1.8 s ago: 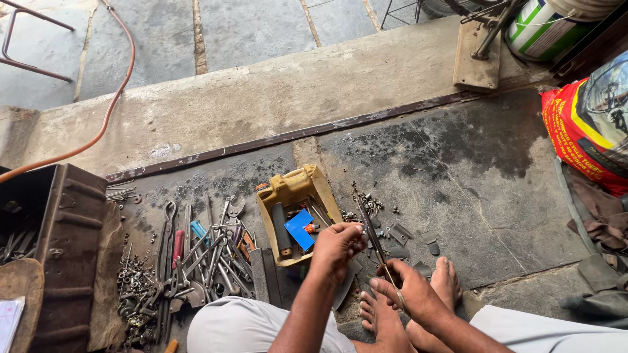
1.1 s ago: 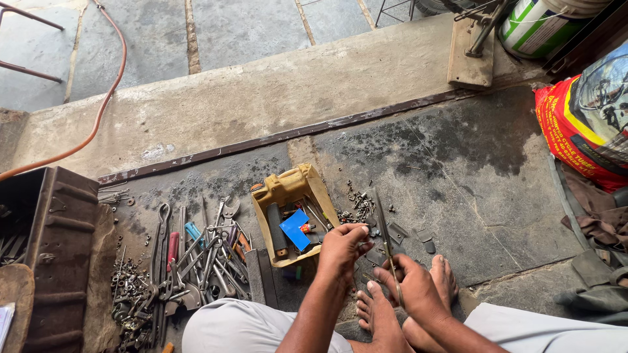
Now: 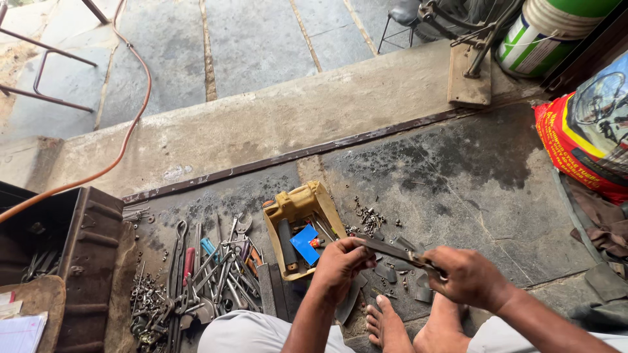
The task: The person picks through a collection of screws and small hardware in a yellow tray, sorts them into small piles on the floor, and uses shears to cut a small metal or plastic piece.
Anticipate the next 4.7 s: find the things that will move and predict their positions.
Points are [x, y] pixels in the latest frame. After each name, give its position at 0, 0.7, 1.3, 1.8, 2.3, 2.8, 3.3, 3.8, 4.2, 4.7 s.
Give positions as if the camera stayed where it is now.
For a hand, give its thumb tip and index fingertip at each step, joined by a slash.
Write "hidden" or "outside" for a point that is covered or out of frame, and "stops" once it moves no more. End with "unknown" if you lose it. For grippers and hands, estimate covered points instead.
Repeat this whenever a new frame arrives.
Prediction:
large brass-handled shears: [410, 257] [410, 261] [416, 258] [410, 260] [420, 263] [413, 263] [405, 260] [435, 258] [405, 261] [400, 257]
small dark rubber patch: [365, 245] [380, 241] [379, 240] [370, 242] [368, 240] [366, 237] [366, 239] [378, 249] [363, 237] [370, 240]
left hand: [369, 246]/[371, 246] [383, 244]/[379, 241] [372, 238]/[376, 237] [375, 243]/[376, 244] [386, 256]/[386, 254] [371, 238]/[369, 235] [373, 241]/[375, 243] [373, 245]/[372, 242] [365, 238]/[366, 238] [371, 240]/[372, 241]
right hand: [424, 276]/[419, 255] [405, 292]/[416, 268] [407, 290]/[421, 263] [403, 291]/[414, 261] [431, 280]/[431, 262] [410, 292]/[416, 264] [402, 290]/[414, 260] [429, 275]/[435, 255] [408, 290]/[417, 264] [401, 285]/[411, 264]

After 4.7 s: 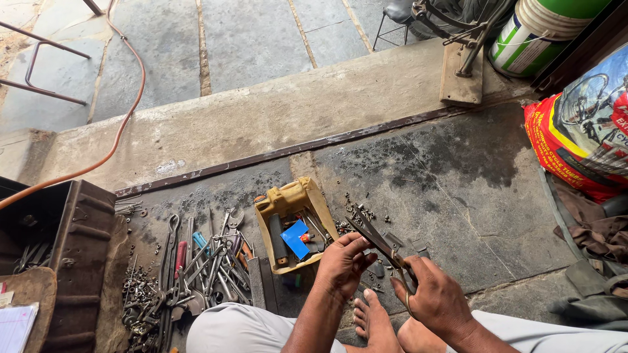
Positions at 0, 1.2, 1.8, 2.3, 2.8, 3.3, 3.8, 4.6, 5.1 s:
large brass-handled shears: [392, 256] [456, 254] [456, 260] [454, 258] [452, 266] stops
yellow plastic tray: [295, 226] [295, 226] [295, 226] [295, 226] [295, 226] [295, 226] [295, 226] [276, 215] [278, 217]
small dark rubber patch: [365, 238] [279, 233] [289, 235] [283, 231] [299, 232] [306, 230] [305, 233] hidden hidden
left hand: [366, 238]/[366, 239] [270, 232]/[281, 229] [290, 241]/[286, 231] [278, 230]/[291, 232] [294, 233]/[298, 230] [300, 230]/[302, 230] [301, 231]/[300, 231] [285, 239]/[292, 238] [285, 243]/[292, 239]
right hand: [395, 283]/[404, 262] [449, 277]/[469, 260] [464, 278]/[470, 268] [459, 277]/[467, 267] [459, 253]/[463, 263] [383, 222]/[384, 212] [365, 227]/[365, 220] [366, 267]/[357, 249] [342, 255]/[331, 239]

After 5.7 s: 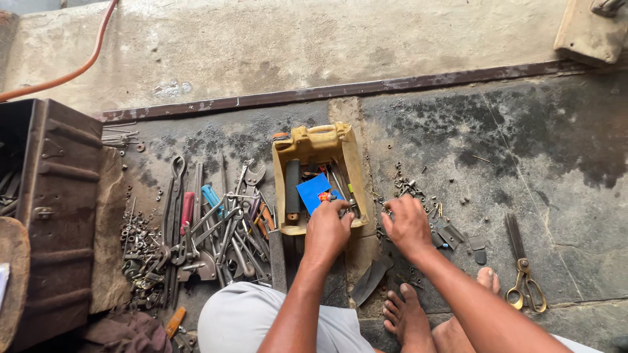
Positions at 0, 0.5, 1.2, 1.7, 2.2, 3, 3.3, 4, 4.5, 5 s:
left hand: [353, 211]/[347, 203] [290, 208]/[292, 194] [108, 247]/[110, 252] [266, 225]/[263, 218] [305, 227]/[302, 218] [326, 224]/[322, 224] [335, 228]/[331, 226] [341, 242]/[339, 245] stops
right hand: [382, 214]/[388, 204] [397, 197]/[395, 178] [420, 197]/[419, 185] [360, 203]/[356, 187] [386, 212]/[381, 202] [399, 245]/[402, 238] [395, 243]/[399, 239] [385, 249]/[393, 244] [387, 240]/[394, 235] [384, 235]/[391, 230]

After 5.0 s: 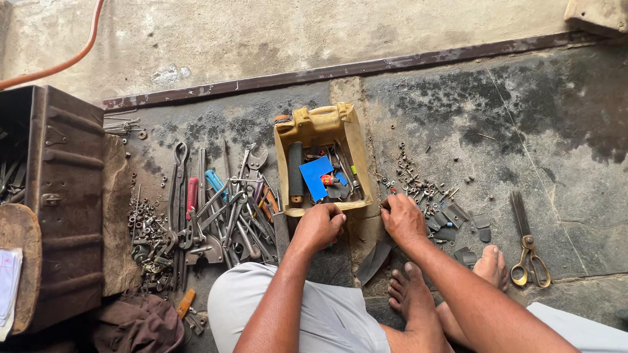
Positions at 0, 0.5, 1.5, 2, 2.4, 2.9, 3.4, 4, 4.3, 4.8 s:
left hand: [343, 216]/[342, 222] [344, 215]/[342, 220] [343, 211]/[342, 218] [340, 204]/[334, 205] stops
right hand: [382, 211]/[389, 205] [403, 184]/[402, 186] [358, 181]/[350, 173] [398, 174]/[402, 169] [481, 163]/[483, 159] [473, 179]/[476, 176] [413, 172]/[417, 165] [436, 182]/[431, 173] [442, 180]/[444, 175] [439, 178]/[444, 177]

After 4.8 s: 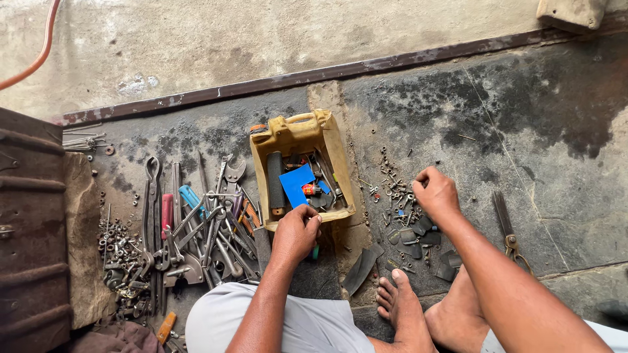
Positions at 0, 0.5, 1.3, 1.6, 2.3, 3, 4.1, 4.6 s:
right hand: [416, 183]/[421, 182] [400, 179]/[403, 178] [404, 185]/[405, 179] [428, 175]/[429, 173] [398, 156]/[398, 150] [339, 165]/[342, 155] [361, 188]/[362, 174] [381, 242]/[388, 237]

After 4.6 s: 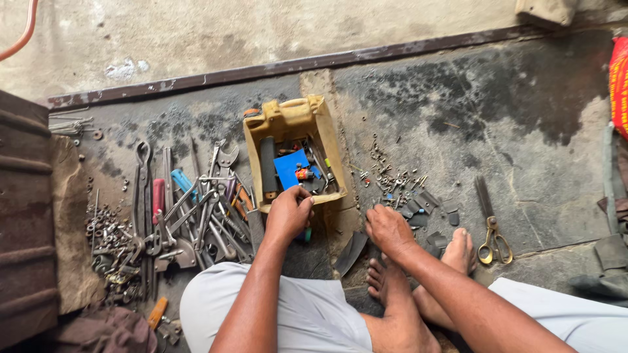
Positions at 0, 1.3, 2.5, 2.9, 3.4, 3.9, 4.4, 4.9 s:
right hand: [366, 224]/[373, 219] [455, 215]/[457, 206] [350, 185]/[354, 172] [430, 215]/[430, 205] [446, 208]/[457, 197] [420, 226]/[420, 211] [424, 216]/[428, 211] [396, 205]/[393, 194]

